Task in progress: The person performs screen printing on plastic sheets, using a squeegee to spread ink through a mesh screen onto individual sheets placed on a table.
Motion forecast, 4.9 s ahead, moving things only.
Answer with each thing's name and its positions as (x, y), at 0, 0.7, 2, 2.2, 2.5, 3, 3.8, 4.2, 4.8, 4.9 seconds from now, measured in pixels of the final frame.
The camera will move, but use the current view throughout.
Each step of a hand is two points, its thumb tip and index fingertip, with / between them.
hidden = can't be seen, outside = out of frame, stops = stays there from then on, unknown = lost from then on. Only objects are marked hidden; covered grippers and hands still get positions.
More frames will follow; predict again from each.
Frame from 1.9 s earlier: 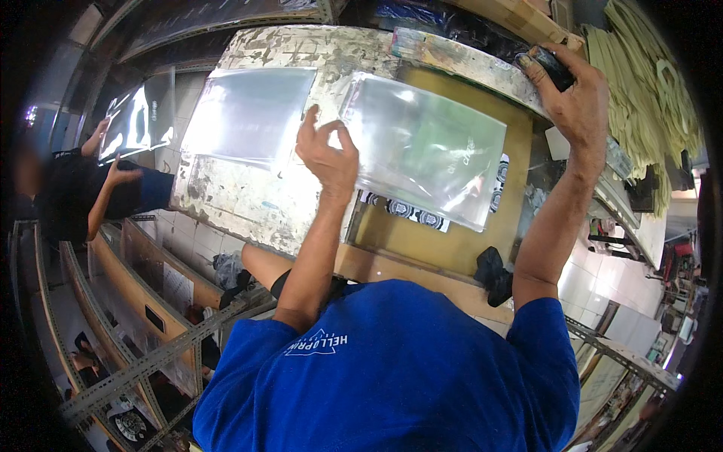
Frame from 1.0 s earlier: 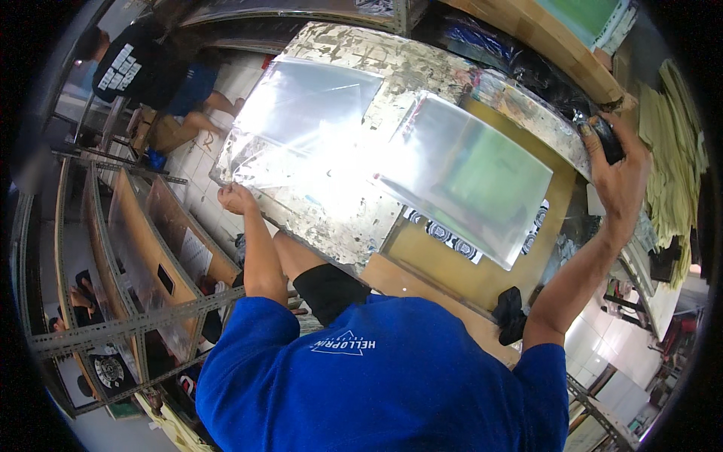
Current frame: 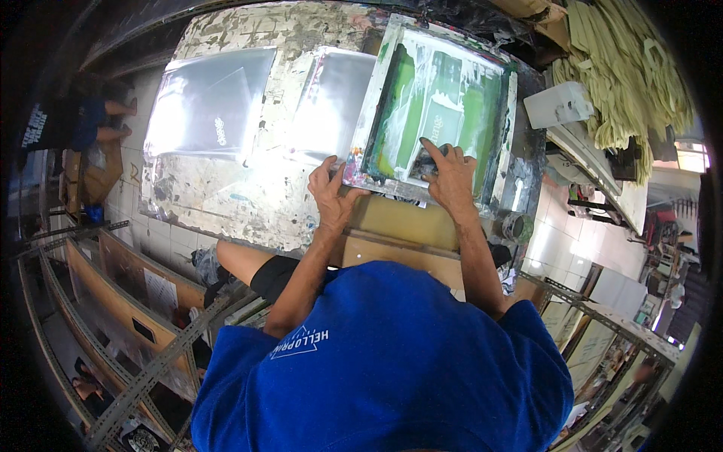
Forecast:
screen printing frame with green mesh: (438, 115) (441, 112) (459, 43) (475, 45) (473, 45) (480, 52) (480, 47) (479, 35) (473, 43) (463, 40)
small black squeegee: (429, 165) (448, 95) (535, 37) (537, 37) (535, 38) hidden hidden hidden hidden hidden
clear plastic sheet: (339, 107) (339, 107) (339, 107) (392, 124) (398, 125) (406, 122) (391, 124) (266, 122) (213, 154) (213, 159)
left hand: (367, 192)/(346, 165) (366, 188)/(346, 163) (308, 159)/(301, 154) (310, 153)/(305, 150) (317, 127)/(311, 124) (295, 111)/(299, 113) (282, 116)/(258, 102) (187, 149)/(171, 145) (151, 186)/(137, 198) (162, 166)/(143, 187)
right hand: (428, 177)/(425, 141) (449, 103)/(447, 87) (510, 34)/(529, 25) (517, 33)/(539, 30) (518, 34)/(539, 35) (514, 29)/(534, 37) (511, 21)/(532, 36) (518, 17)/outside (516, 15)/(524, 4) (515, 21)/(531, 17)

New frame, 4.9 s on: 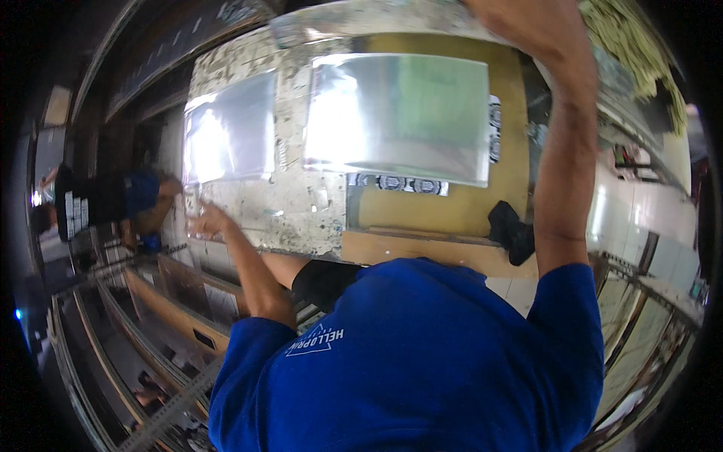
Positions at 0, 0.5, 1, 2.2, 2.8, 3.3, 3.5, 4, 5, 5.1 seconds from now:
screen printing frame with green mesh: (401, 18) (440, 92) (440, 97) (413, 31) outside outside outside outside outside outside
small black squeegee: hidden (455, 129) (446, 106) hidden hidden hidden hidden hidden outside outside
clear plastic sheet: (398, 119) (398, 119) (398, 119) (398, 119) (400, 114) (400, 115) (399, 116) (405, 114) (241, 166) (241, 164)
left hand: (200, 196)/(186, 216) (388, 178)/(354, 143) (392, 190)/(361, 167) (353, 128)/(334, 115) (343, 162)/(318, 161) (337, 163)/(319, 165) (337, 164)/(325, 164) (320, 144)/(316, 142) (209, 219)/(211, 219) (208, 221)/(210, 221)
right hand: outside (450, 135)/(451, 107) (449, 120)/(441, 87) outside outside outside outside outside outside outside

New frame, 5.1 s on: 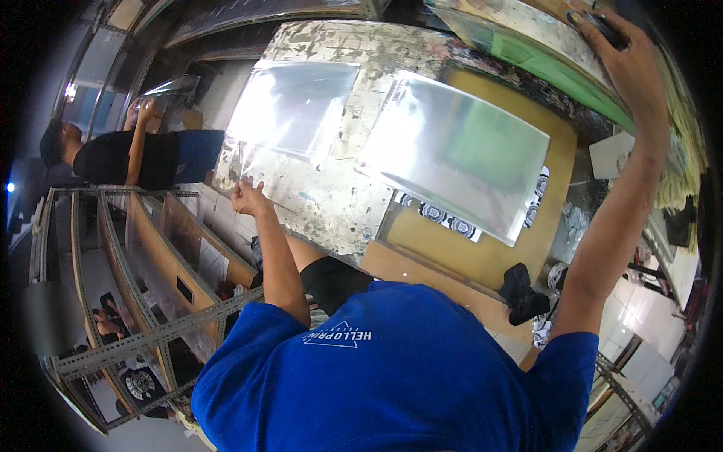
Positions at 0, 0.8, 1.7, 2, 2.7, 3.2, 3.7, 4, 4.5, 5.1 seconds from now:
screen printing frame with green mesh: (537, 50) (512, 134) (502, 150) (502, 151) (538, 80) (555, 71) (545, 65) (537, 60) (547, 72) (553, 77)
small black squeegee: (608, 28) (527, 173) (517, 122) (506, 155) hidden hidden hidden hidden hidden hidden
clear plastic sheet: (294, 141) (293, 156) stops
clear plastic sheet: (455, 155) (455, 155) (455, 155) (455, 155) (455, 155) (474, 157) (482, 160) (467, 156) (459, 152) (432, 147)
left hand: (240, 182)/(241, 182) (443, 185)/(412, 138) (427, 217)/(409, 185) (424, 216)/(405, 185) (385, 152)/(370, 145) (378, 173)/(370, 171) (372, 153)/(369, 155) (358, 161)/(354, 162) (351, 156)/(347, 155) (329, 151)/(326, 151)
right hand: (574, 16)/(588, 9) (523, 172)/(533, 149) (516, 130)/(517, 105) (506, 165)/(505, 147) (563, 60)/(574, 48) (570, 43)/(583, 59) (572, 38)/(584, 42) (572, 34)/(585, 36) (572, 33)/(589, 55) (571, 26)/(593, 38)

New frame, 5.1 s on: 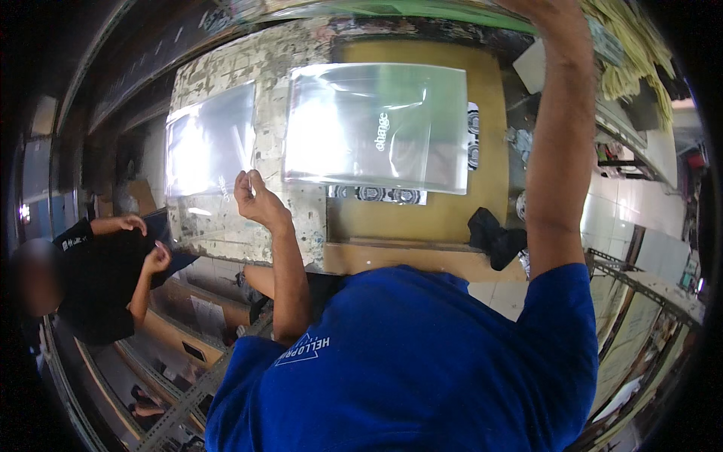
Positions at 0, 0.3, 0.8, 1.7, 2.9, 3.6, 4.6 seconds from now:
screen printing frame with green mesh: (418, 9) outside outside (407, 105) (417, 101) (406, 19) (408, 13)
small black squeegee: hidden hidden outside (437, 146) (431, 138) (452, 1) outside
clear plastic sheet: (345, 130) (282, 145) (223, 193) (217, 197) stops
left hand: (253, 174)/(252, 174) (207, 203)/(206, 203) (186, 247)/(188, 248) (377, 194)/(340, 163) (375, 196)/(342, 172) (321, 161)/(304, 159) (306, 164)/(300, 163)
right hand: outside outside outside (438, 151)/(431, 123) (435, 147)/(426, 128) (431, 15)/outside outside

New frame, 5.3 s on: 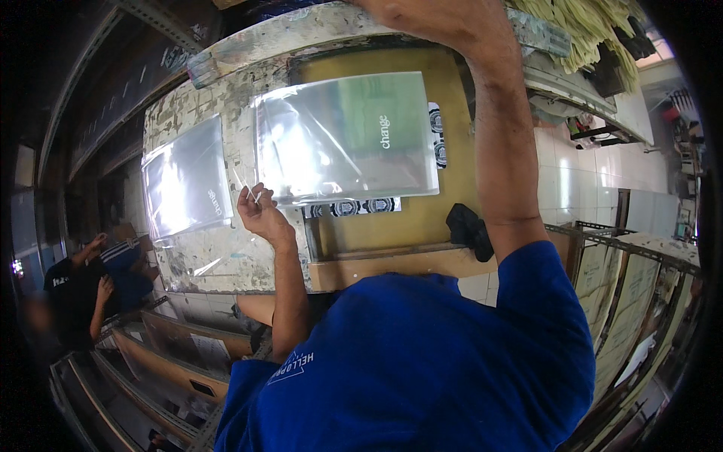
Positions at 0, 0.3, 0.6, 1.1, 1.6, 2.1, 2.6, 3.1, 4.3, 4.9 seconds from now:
screen printing frame with green mesh: (333, 28) (332, 29) (341, 30) (341, 27) (321, 29) (342, 47) (382, 113) (383, 117) (332, 77) (326, 31)
small black squeegee: hidden hidden hidden hidden hidden hidden (394, 150) (390, 118) (389, 35) outside
clear plastic sheet: (342, 138) (343, 138) (347, 137) (303, 151) (204, 208) (209, 219) (205, 243) stops
left hand: (266, 191)/(248, 187) (266, 194)/(251, 188) (263, 189)/(248, 183) (220, 202)/(205, 200) (180, 255)/(170, 258) (168, 231)/(158, 247) (338, 205)/(307, 184) (348, 215)/(314, 198) (290, 195)/(269, 178) (335, 245)/(326, 244)
right hand: outside outside outside outside outside (359, 9)/outside (392, 157)/(384, 131) (395, 133)/(381, 102) (363, 57)/(383, 20) outside

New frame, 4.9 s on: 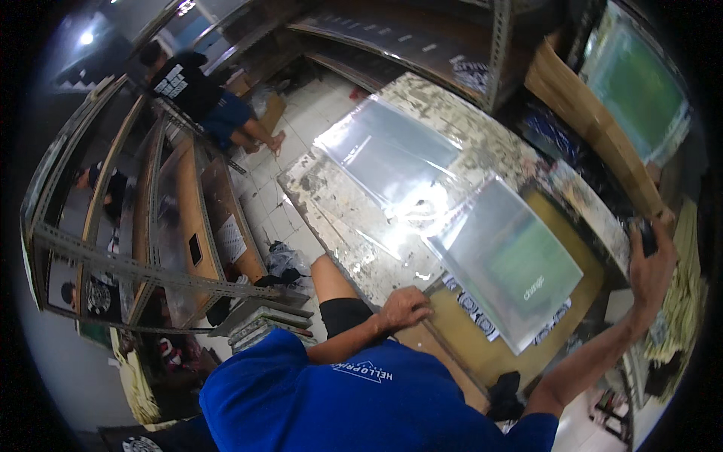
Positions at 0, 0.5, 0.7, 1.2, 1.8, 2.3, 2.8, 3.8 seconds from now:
screen printing frame with green mesh: (587, 209) (594, 211) (597, 217) (598, 220) (598, 214) (598, 217) (599, 217) (594, 212)
clear plastic sheet: (505, 260) (505, 260) (505, 260) (505, 260) (505, 260) (505, 260) (508, 260) (404, 194)
left hand: (429, 312)/(426, 305) (431, 308)/(428, 303) (430, 308)/(426, 303) (437, 300)/(431, 295) (438, 306)/(429, 301) (444, 282)/(441, 275) (440, 250)/(438, 241) (326, 186)/(326, 183)

